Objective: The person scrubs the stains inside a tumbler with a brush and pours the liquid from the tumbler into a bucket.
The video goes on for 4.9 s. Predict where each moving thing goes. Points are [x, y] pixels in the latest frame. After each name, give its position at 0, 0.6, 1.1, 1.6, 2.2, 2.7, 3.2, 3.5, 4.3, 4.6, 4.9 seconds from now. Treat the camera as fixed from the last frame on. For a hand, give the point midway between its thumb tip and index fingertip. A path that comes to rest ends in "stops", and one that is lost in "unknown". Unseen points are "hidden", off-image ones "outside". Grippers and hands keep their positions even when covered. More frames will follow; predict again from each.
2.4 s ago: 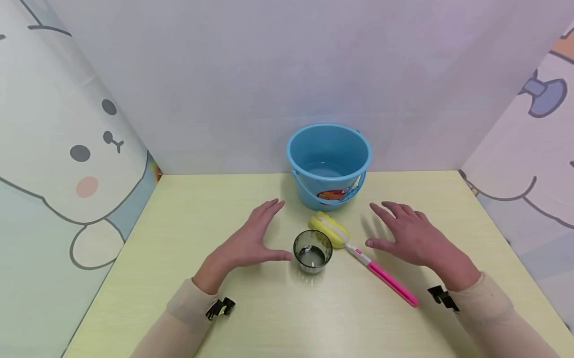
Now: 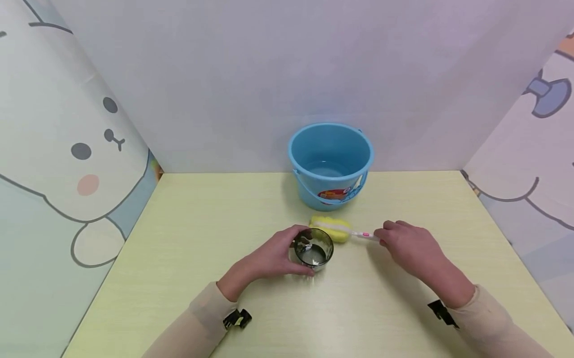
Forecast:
yellow sponge brush with pink handle: [370, 237] [383, 222] [388, 213] [383, 211] [364, 212] [343, 217] [331, 221] stops
right hand: [383, 246] [398, 230] [407, 219] [404, 216] [385, 212] [359, 211] [343, 216] [338, 215] [340, 217] [340, 221] [338, 221]

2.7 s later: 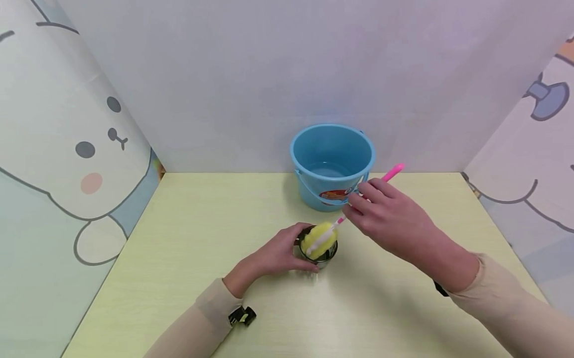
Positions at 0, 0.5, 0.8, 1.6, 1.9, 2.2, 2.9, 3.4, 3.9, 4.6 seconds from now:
yellow sponge brush with pink handle: [344, 217] [333, 221] [328, 218] [329, 216] [330, 218] [330, 220] [327, 218] [331, 218] stops
right hand: [360, 211] [345, 216] [340, 215] [341, 216] [342, 221] [340, 221] [339, 217] [344, 216] [345, 223] [341, 225]

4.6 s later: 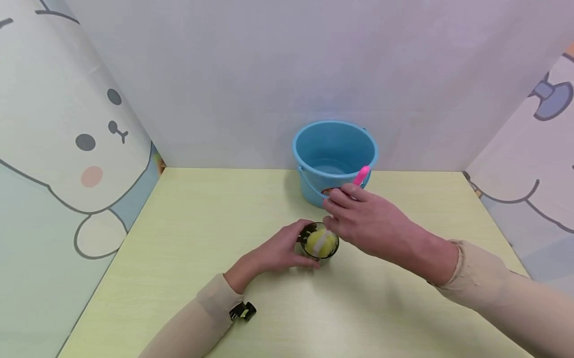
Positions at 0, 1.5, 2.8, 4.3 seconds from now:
yellow sponge brush with pink handle: [333, 220] [335, 218] [337, 217] [356, 214]
right hand: [343, 223] [348, 221] [348, 220] [370, 216]

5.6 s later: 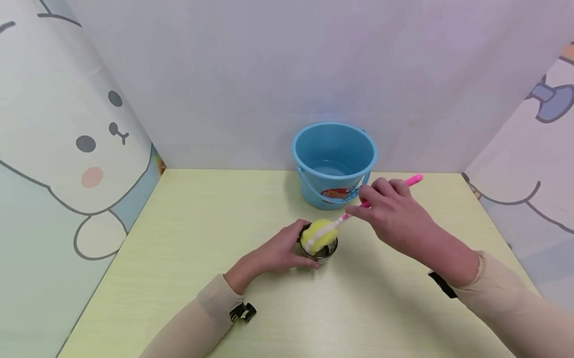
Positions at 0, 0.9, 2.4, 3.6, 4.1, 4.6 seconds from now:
yellow sponge brush with pink handle: [351, 214] [366, 212] [389, 212] [399, 212] [405, 210] [407, 213]
right hand: [361, 216] [376, 218] [401, 219] [405, 216] [414, 215] [417, 219]

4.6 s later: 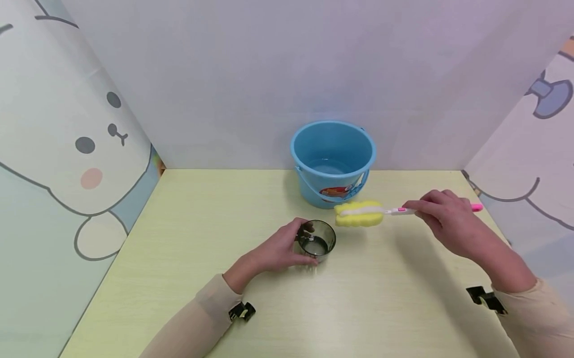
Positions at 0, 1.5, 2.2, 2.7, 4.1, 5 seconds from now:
yellow sponge brush with pink handle: [405, 211] [396, 221] [394, 224] stops
right hand: [416, 217] [406, 226] [403, 230] [403, 233] [400, 221] [394, 177]

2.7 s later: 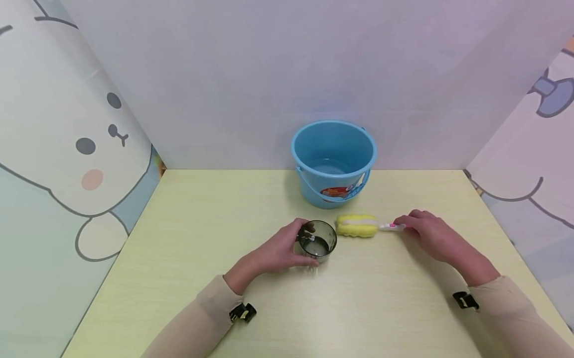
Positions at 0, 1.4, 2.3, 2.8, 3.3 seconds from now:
right hand: [404, 233] [401, 221] [395, 177] [390, 151] [386, 134]

